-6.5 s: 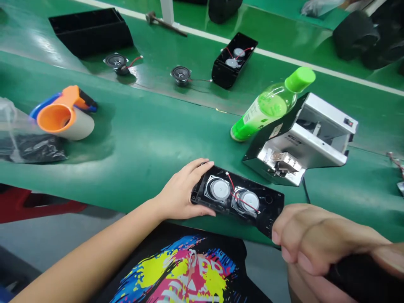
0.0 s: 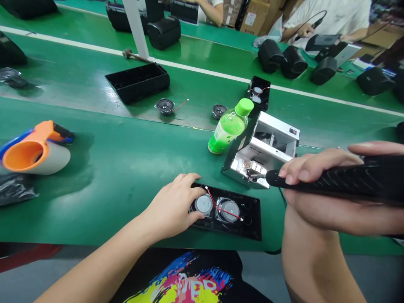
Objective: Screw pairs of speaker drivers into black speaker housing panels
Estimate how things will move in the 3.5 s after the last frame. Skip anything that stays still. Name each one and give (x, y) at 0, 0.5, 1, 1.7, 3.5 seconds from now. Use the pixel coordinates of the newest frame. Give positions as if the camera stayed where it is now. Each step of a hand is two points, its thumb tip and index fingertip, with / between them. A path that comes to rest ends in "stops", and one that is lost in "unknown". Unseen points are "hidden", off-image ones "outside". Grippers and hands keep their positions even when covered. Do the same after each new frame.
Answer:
black electric screwdriver: (344, 181) (309, 217) (272, 256) (253, 266) hidden
left hand: (200, 213)/(203, 196) (199, 214)/(204, 197) (201, 215)/(205, 197) (200, 215)/(204, 200) (200, 238)/(192, 175)

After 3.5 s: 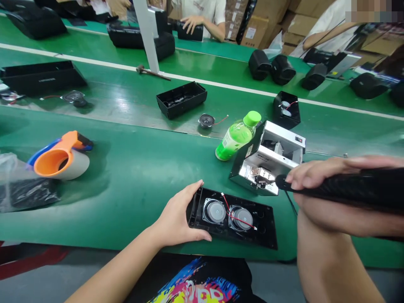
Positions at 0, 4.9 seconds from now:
left hand: (212, 243)/(203, 181) (216, 247)/(211, 184)

